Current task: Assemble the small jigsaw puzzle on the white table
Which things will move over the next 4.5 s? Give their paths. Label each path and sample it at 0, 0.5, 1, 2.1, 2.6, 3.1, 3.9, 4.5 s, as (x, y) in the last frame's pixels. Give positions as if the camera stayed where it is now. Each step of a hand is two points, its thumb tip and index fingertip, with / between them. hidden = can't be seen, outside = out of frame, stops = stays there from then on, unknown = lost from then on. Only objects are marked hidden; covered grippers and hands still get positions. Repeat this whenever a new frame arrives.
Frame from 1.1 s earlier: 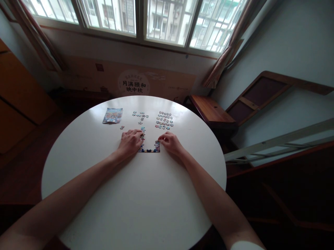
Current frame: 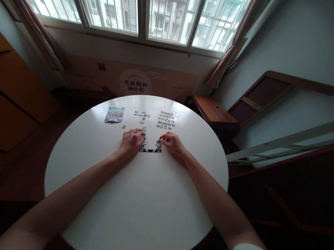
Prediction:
small jigsaw piece: (124, 127) (124, 127) (124, 127) (124, 127) (125, 126) (126, 127) (135, 129) (153, 139)
left hand: (142, 138)/(145, 134) (143, 138)/(145, 135) (143, 138)/(146, 134) (123, 128)/(121, 129) (124, 128)/(123, 128) (126, 128)/(122, 128) (135, 131)/(133, 130) (152, 142)/(153, 141)
right hand: (162, 140)/(159, 140) (163, 140)/(159, 140) (163, 140)/(159, 140) (163, 140)/(159, 140) (163, 140)/(159, 140) (163, 140)/(159, 140) (163, 139)/(159, 139) (155, 141)/(153, 141)

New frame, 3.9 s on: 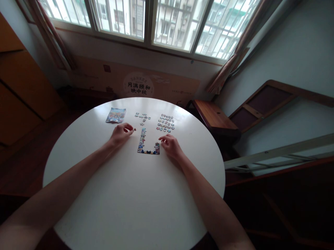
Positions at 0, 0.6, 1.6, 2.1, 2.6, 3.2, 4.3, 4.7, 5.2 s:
small jigsaw piece: (135, 130) (151, 141) (158, 140) stops
left hand: (134, 132)/(133, 131) (151, 143)/(152, 142) (153, 158)/(160, 152) (153, 158)/(159, 152) (153, 158)/(159, 152) (152, 158)/(159, 151) (143, 139)/(144, 132) stops
right hand: (162, 142)/(158, 141) (154, 143)/(152, 142) (161, 141)/(159, 140) (160, 141)/(157, 142) (163, 142)/(157, 142) (166, 139)/(162, 141) (166, 140)/(162, 141) (166, 140)/(162, 141) (163, 141)/(158, 140)

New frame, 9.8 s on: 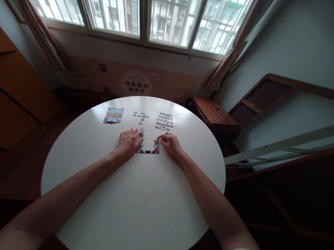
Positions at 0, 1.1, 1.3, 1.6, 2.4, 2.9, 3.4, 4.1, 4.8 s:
small jigsaw piece: (144, 116) (144, 116) (144, 116) (144, 116) (144, 116) (144, 116) (144, 116) (155, 133) (158, 136)
right hand: (161, 140)/(157, 140) (161, 140)/(157, 140) (161, 140)/(157, 140) (161, 140)/(157, 140) (156, 128)/(152, 129) (148, 121)/(147, 120) (148, 120)/(143, 114) (157, 134)/(153, 134) (159, 137)/(158, 136)

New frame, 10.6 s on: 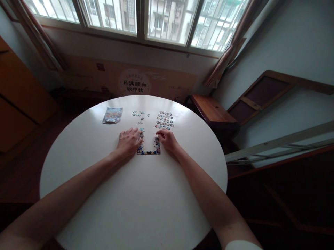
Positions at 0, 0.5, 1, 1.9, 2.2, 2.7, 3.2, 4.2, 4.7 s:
small jigsaw piece: (142, 119) (142, 119) (142, 119) (146, 123) (155, 132) (158, 132) (159, 133) (157, 135) (157, 136)
right hand: (160, 135)/(155, 135) (160, 135)/(155, 136) (159, 134)/(155, 134) (150, 125)/(147, 125) (158, 132)/(154, 132) (162, 133)/(158, 131) (162, 133)/(160, 133) (160, 135)/(157, 135) (160, 135)/(157, 134)

